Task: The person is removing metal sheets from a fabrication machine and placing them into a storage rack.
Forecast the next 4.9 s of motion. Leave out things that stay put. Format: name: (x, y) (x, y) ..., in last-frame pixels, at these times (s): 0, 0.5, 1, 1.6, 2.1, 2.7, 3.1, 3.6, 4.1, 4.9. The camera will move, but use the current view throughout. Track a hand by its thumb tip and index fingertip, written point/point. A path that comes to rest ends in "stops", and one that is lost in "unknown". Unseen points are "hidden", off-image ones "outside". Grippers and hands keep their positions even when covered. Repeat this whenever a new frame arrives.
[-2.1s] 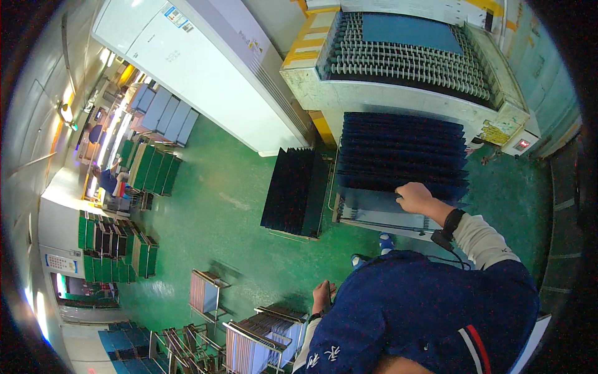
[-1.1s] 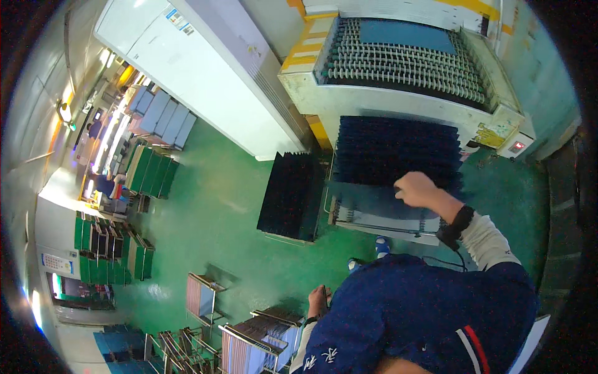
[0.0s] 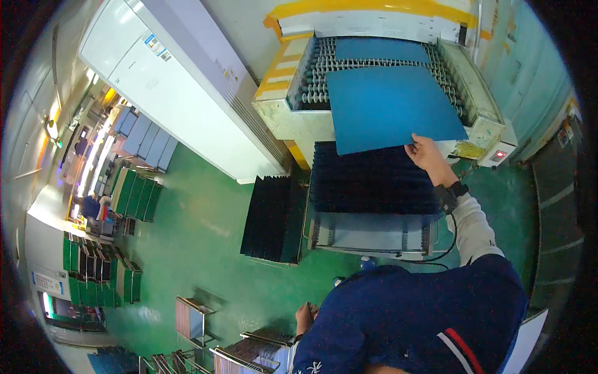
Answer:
blue metal sheet: (392, 106) (388, 94) (384, 86) (383, 83) (383, 81) (357, 93) stops
right hand: (415, 133)/(415, 134) (404, 131)/(403, 133) (399, 125)/(398, 128) (399, 122)/(398, 125) (399, 121)/(396, 124) (382, 192)/(381, 196) (377, 220)/(376, 217) (379, 218)/(382, 215) stops

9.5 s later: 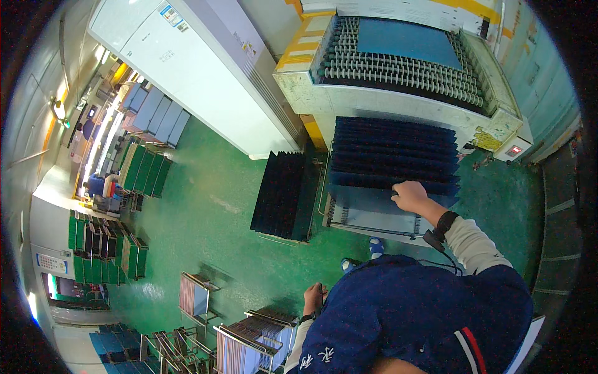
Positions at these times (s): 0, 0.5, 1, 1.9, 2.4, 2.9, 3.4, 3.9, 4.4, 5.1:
blue metal sheet: (389, 199) (389, 199) (389, 199) (391, 202) (389, 203) (389, 202) (389, 201) (389, 200) (394, 189) (422, 69)
right hand: (395, 199)/(398, 193) (395, 198)/(398, 193) (395, 199)/(398, 194) (395, 200)/(399, 196) (395, 200)/(399, 197) (395, 200)/(399, 196) (395, 199)/(399, 196) (395, 199)/(399, 195) (407, 184)/(407, 174) (448, 105)/(446, 107)

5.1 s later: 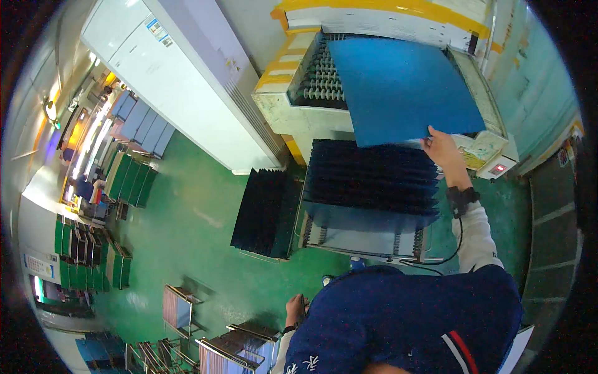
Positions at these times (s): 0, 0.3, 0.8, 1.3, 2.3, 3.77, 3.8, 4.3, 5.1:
blue metal sheet: (404, 91) (415, 90) (397, 75) (392, 71) (350, 99) stops
right hand: (431, 127)/(429, 129) (420, 127)/(419, 128) (405, 122)/(401, 127) (401, 119)/(396, 126) (371, 198)/(370, 202) (375, 221)/(378, 216) stops

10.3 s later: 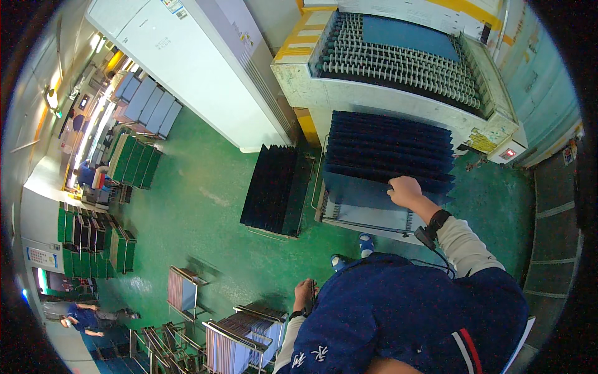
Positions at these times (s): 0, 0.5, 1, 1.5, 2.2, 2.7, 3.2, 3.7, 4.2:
blue metal sheet: (383, 194) (383, 194) (383, 194) (382, 193) (383, 193) (383, 194) (383, 197) (394, 115) (424, 82)

